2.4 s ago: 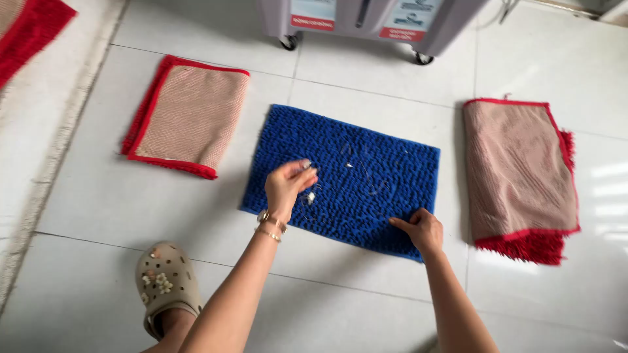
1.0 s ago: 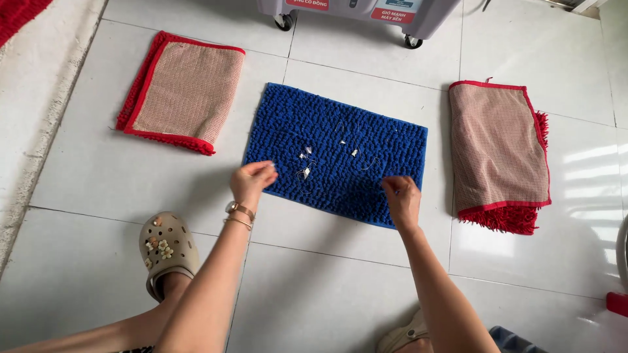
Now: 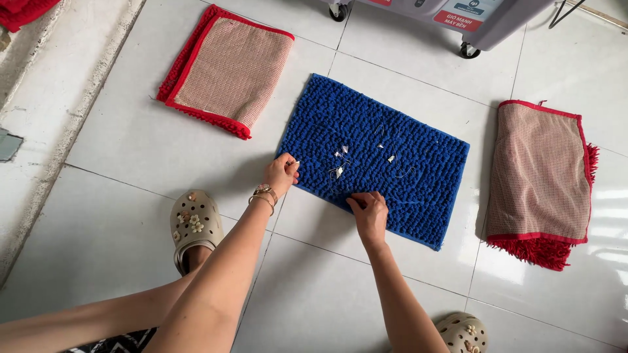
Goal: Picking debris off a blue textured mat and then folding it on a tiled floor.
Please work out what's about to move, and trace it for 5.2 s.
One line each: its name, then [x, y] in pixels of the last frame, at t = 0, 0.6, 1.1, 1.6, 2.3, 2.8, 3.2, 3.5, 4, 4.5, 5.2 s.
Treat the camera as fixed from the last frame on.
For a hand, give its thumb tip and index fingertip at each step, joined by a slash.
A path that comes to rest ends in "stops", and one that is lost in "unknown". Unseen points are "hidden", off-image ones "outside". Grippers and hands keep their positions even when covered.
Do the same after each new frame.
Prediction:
wad of lint and thread: [296, 164] [300, 162] [299, 162] [301, 162] [301, 162] [300, 160] [350, 171] [404, 193] [412, 228] [414, 220] [420, 212]
left hand: [297, 163]/[296, 166] [300, 163]/[297, 165] [301, 162]/[297, 165] [301, 163]/[298, 165] [301, 163]/[298, 166] [301, 162]/[298, 164] [351, 173]/[347, 176] [404, 201]/[407, 204] [418, 238]/[416, 242] [417, 225]/[412, 234] [426, 219]/[427, 227]
right hand: [350, 200]/[355, 197] [380, 183]/[380, 183] [363, 183]/[365, 182] [340, 188]/[344, 186] [402, 161]/[402, 163] [377, 154]/[376, 153] [408, 177]/[407, 171] [414, 211]/[411, 204] [423, 252]/[423, 233] [420, 242]/[417, 237] [431, 225]/[430, 224]

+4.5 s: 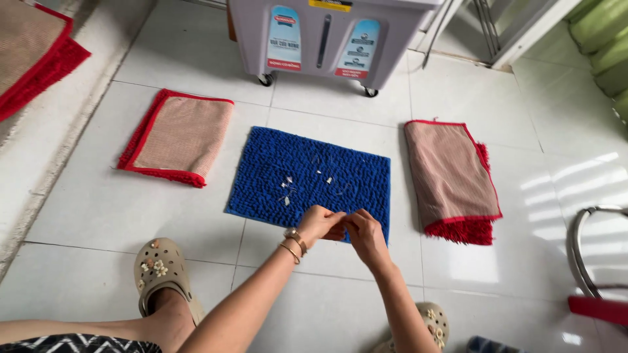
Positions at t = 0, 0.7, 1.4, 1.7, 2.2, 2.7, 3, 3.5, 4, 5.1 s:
wad of lint and thread: [346, 216] [347, 206] [325, 205] [313, 202] [282, 197] [266, 175] [214, 175] stops
left hand: [344, 213]/[344, 224] [345, 202]/[349, 210] [318, 203]/[325, 208] [306, 198]/[308, 201] [277, 188]/[275, 189] [258, 168]/[259, 167] [209, 180]/[202, 174] [258, 196]/[253, 181] [286, 177]/[284, 171] [273, 168]/[273, 168]
right hand: [347, 222]/[344, 220] [351, 207]/[351, 208] [325, 210]/[321, 204] [307, 201]/[309, 200] [298, 192]/[302, 183] [319, 193]/[320, 187] [338, 206]/[339, 202] [345, 218]/[345, 210] [350, 212]/[354, 211] [351, 213]/[356, 211]

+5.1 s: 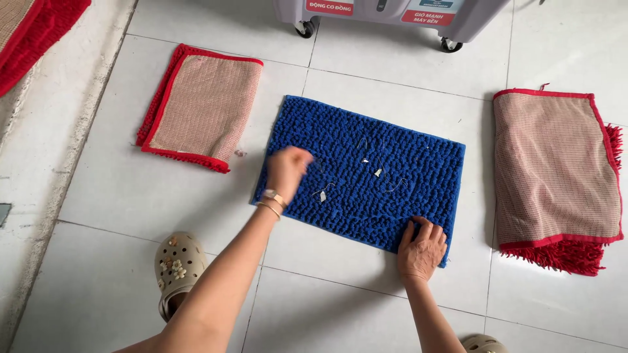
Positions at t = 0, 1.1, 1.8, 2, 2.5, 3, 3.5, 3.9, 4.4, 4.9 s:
left hand: [310, 158]/[310, 158] [334, 136]/[330, 137] [352, 120]/[346, 124] [367, 141]/[363, 142] [355, 97]/[351, 103] [337, 160]/[337, 160] [307, 162]/[306, 162] [310, 175]/[311, 177] [320, 184]/[320, 184] [306, 174]/[308, 173]
right hand: [410, 223]/[417, 220] [411, 225]/[418, 221] [411, 227]/[417, 223] [412, 227]/[419, 223] [412, 227]/[419, 222] [414, 150]/[413, 147] [400, 125]/[400, 126] [419, 157]/[421, 157] [418, 174]/[418, 175] [380, 167]/[378, 168]

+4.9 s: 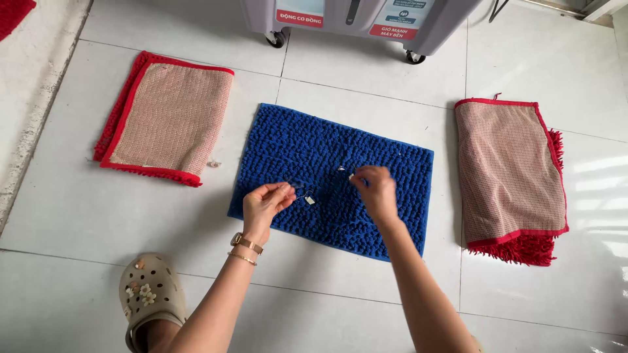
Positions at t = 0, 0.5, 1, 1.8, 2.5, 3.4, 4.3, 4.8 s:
small white scrap: [351, 177] [408, 155] [359, 212] hidden hidden hidden hidden hidden
left hand: [285, 186]/[286, 185] [282, 178]/[286, 177] [353, 218]/[365, 222] [349, 247]/[355, 248] [315, 154]/[316, 151] [330, 162]/[331, 160] [319, 155]/[321, 158] [327, 169]/[328, 172]
right hand: [356, 176]/[355, 176] [416, 156]/[422, 157] [367, 233]/[368, 228] [355, 256]/[367, 253] [333, 168]/[339, 158] [362, 188]/[364, 187] [429, 168]/[424, 172] [389, 170]/[392, 169]

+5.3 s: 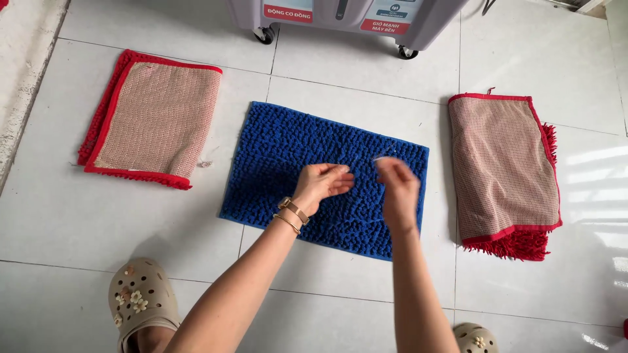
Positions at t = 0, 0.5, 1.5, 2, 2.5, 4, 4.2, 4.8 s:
left hand: [344, 168]/[346, 170] [340, 170]/[342, 175] [317, 158]/[321, 163] [284, 151]/[288, 155] [257, 167]/[260, 169] [322, 199]/[323, 201] [279, 143]/[281, 145] [321, 181]/[323, 183]
right hand: [380, 162]/[377, 162] [377, 163]/[374, 162] [393, 130]/[391, 130] [386, 122]/[388, 125] [311, 186]/[310, 182] [413, 198]/[415, 204] [414, 198]/[416, 204] [363, 190]/[363, 190]

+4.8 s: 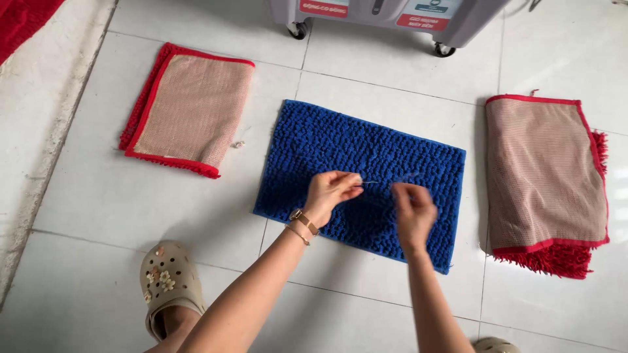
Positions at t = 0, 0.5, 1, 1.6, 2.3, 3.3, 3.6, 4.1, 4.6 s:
wad of lint and thread: [237, 144] [243, 138] [327, 159] [327, 154] [379, 167] outside outside outside hidden
larger white scrap with thread: hidden [341, 191] [341, 191] [341, 191] [377, 170] hidden hidden hidden hidden
left hand: [354, 175]/[357, 178] [244, 138]/[241, 138] [328, 160]/[326, 162] [324, 152]/[324, 152] [365, 170]/[368, 171] [612, 304]/[597, 274] [573, 276]/[562, 252] [469, 218]/[479, 201] [299, 216]/[288, 182]
right hand: [396, 188]/[396, 188] [353, 190]/[352, 184] [388, 158]/[388, 154] [374, 184]/[370, 182] [378, 173]/[374, 163] outside [598, 315]/[620, 330] [552, 219]/[574, 210] [418, 210]/[434, 191]

